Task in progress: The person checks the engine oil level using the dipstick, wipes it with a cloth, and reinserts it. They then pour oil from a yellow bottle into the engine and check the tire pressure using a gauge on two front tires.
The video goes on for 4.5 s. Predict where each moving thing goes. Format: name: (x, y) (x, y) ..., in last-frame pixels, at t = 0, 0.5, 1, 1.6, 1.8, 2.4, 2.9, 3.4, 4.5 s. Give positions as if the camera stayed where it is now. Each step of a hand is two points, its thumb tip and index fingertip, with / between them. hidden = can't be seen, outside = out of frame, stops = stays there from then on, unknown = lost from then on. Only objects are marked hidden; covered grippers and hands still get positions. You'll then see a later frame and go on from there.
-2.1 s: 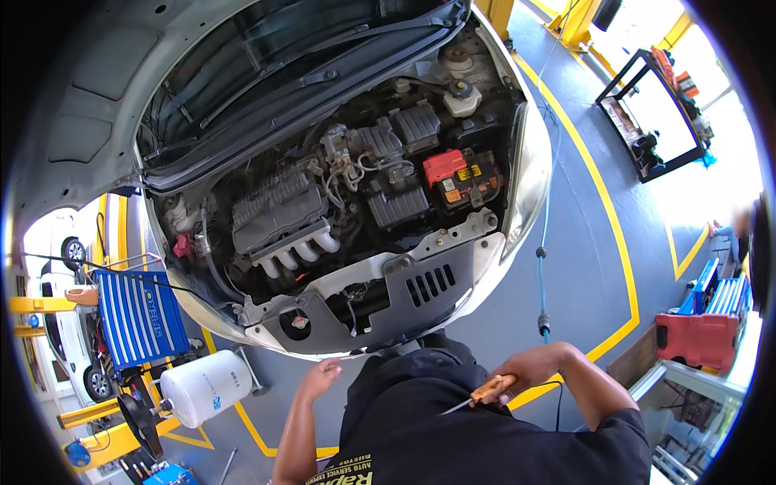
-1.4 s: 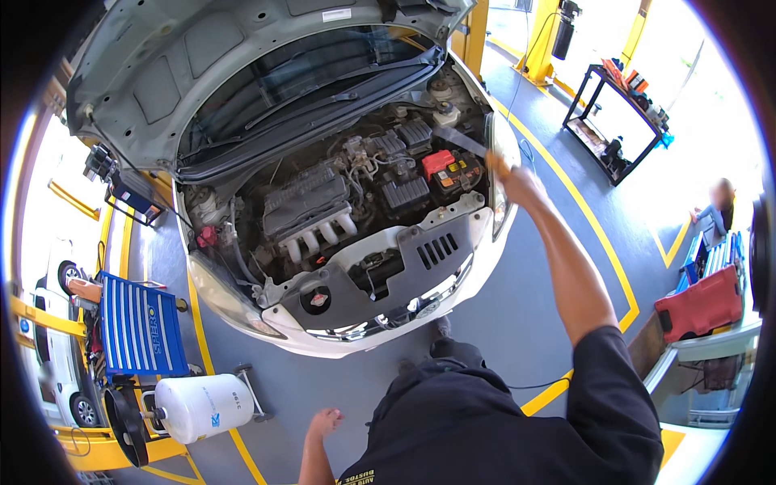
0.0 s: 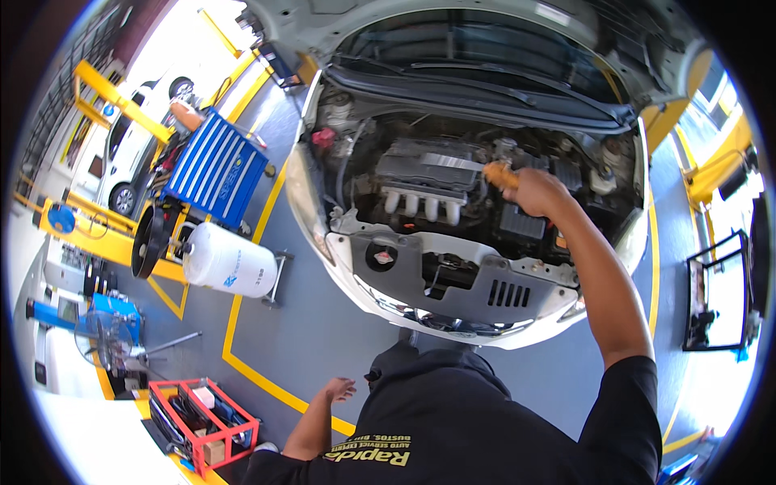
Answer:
orange air blow gun with long metal nozzle: (495, 175) (383, 127) (414, 119) (462, 124) (499, 128) (545, 168) (606, 217) (637, 278) (622, 284)
left hand: (354, 381)/(355, 384) (350, 336)/(353, 339) (325, 319)/(328, 320) (326, 316)/(335, 313) (321, 319)/(331, 314) (333, 298)/(344, 293) (328, 330)/(337, 324) (378, 356)/(387, 348) (365, 375)/(374, 368)
right hand: (506, 196)/(521, 191) (392, 143)/(409, 138) (434, 129)/(441, 126) (474, 138)/(482, 138) (503, 142)/(514, 143) (563, 189)/(570, 182) (609, 246)/(613, 252) (639, 282)/(644, 300) (626, 305)/(632, 313)

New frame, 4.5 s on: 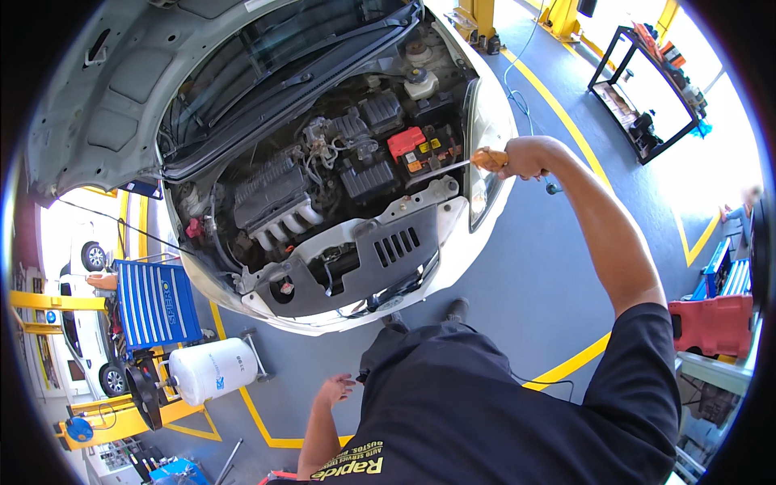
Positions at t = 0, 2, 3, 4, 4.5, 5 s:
orange air blow gun with long metal nozzle: (487, 160) (395, 186) (412, 184) (383, 180) (382, 194) (424, 219)
left hand: (344, 387)/(351, 376) (381, 407)/(379, 409) (397, 426)/(394, 424) (312, 440)/(315, 434) (309, 395)/(313, 393) (294, 412)/(298, 408)
right hand: (507, 175)/(523, 176) (392, 196)/(403, 194) (408, 196)/(417, 180) (380, 195)/(390, 183) (395, 225)/(404, 205) (429, 225)/(436, 204)

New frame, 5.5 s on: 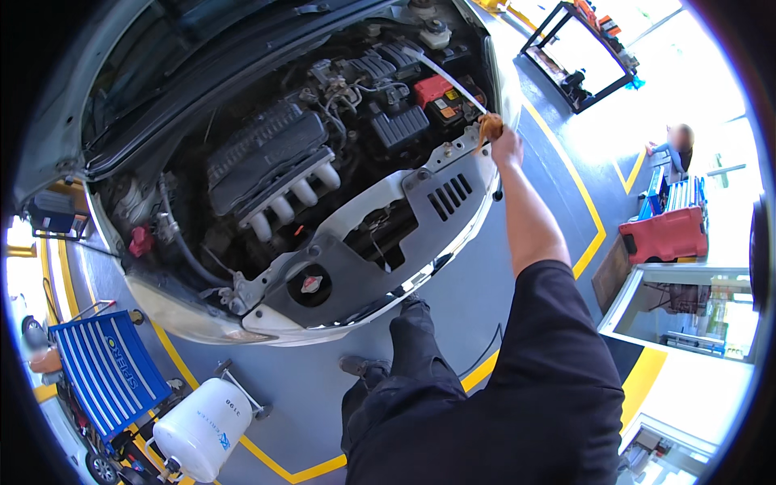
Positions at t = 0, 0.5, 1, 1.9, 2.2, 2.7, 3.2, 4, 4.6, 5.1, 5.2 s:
orange air blow gun with long metal nozzle: (490, 126) (471, 92) (468, 107) hidden hidden hidden hidden hidden hidden hidden hidden
red and black cloth: hidden hidden hidden (81, 412) (81, 412) (81, 412) hidden hidden hidden (50, 261) (50, 256)
left hand: (329, 479)/(329, 474) (349, 444)/(352, 440) (341, 455)/(338, 448) (151, 425)/(150, 419) (90, 408)/(91, 407) (98, 422)/(97, 425) (83, 386)/(84, 390) (69, 313)/(72, 313) (58, 272)/(61, 272) (53, 261)/(55, 259) (52, 259)/(54, 258)
right hand: (486, 136)/(494, 130) (463, 116)/(473, 109) (474, 135)/(484, 117) (175, 371)/(181, 365) (144, 317)/(150, 313) (56, 292)/(62, 288) (78, 267)/(82, 264) (62, 238)/(65, 236) (80, 206)/(81, 203) (69, 211)/(70, 208) (63, 213)/(62, 210)

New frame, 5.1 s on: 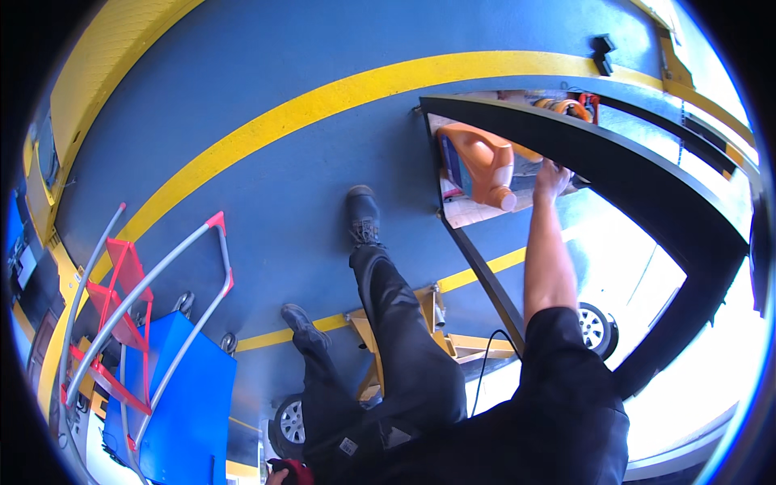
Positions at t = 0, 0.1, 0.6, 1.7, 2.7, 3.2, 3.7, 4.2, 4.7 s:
red and black cloth: (295, 473) (307, 474) (296, 468) outside outside outside (271, 479) outside outside
yellow spray bottle: (526, 153) (539, 164) (269, 430) outside outside outside (293, 481) (299, 484) outside
left hand: (295, 463)/(298, 458) (298, 466)/(301, 460) (286, 447)/(288, 434) outside outside outside (272, 475)/(273, 472) (301, 484)/(302, 483) outside
right hand: (544, 151)/(549, 150) (559, 165)/(571, 166) (295, 446)/(281, 436) outside outside outside outside/(311, 484) outside/(313, 484) outside

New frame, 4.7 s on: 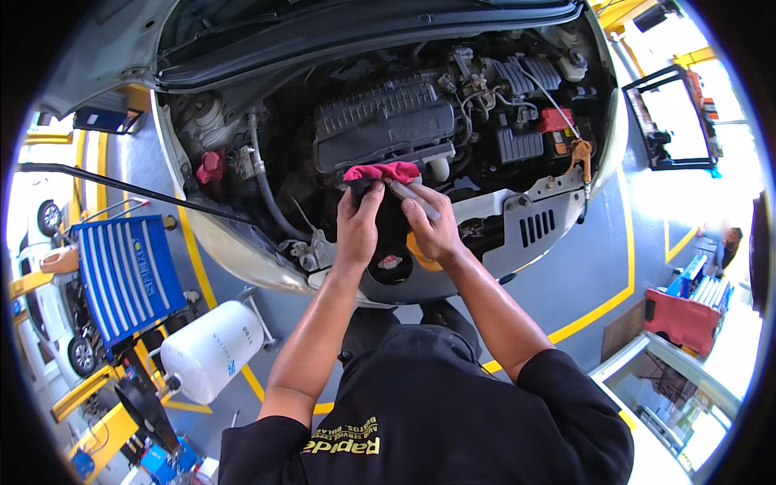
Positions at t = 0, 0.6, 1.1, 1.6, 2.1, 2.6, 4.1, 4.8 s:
red and black cloth: (377, 177) (381, 268) (426, 339) (427, 347) (443, 361) (426, 319) (461, 164) (469, 162)
yellow spray bottle: (423, 246) (443, 259) (465, 296) (478, 297) (499, 299) (477, 262) (490, 258) (498, 252)
left hand: (377, 184)/(384, 179) (386, 261)/(383, 253) (384, 296)/(436, 273) (398, 329)/(408, 284) (408, 310)/(459, 291) (423, 303)/(416, 262) (454, 187)/(469, 166) (463, 181)/(474, 166)
right hand: (400, 206)/(397, 187) (423, 256)/(422, 218) (559, 307)/(486, 233) (597, 244)/(567, 171) (601, 232)/(563, 165) (555, 190)/(532, 142) (483, 187)/(463, 183) (487, 181)/(471, 178)

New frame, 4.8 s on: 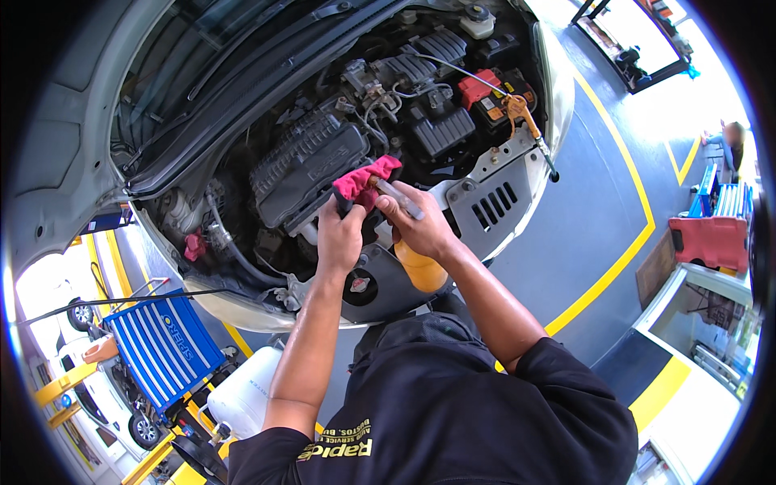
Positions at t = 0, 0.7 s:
red and black cloth: (363, 183) (338, 235)
left hand: (362, 203)/(371, 184) (335, 243)/(338, 224)

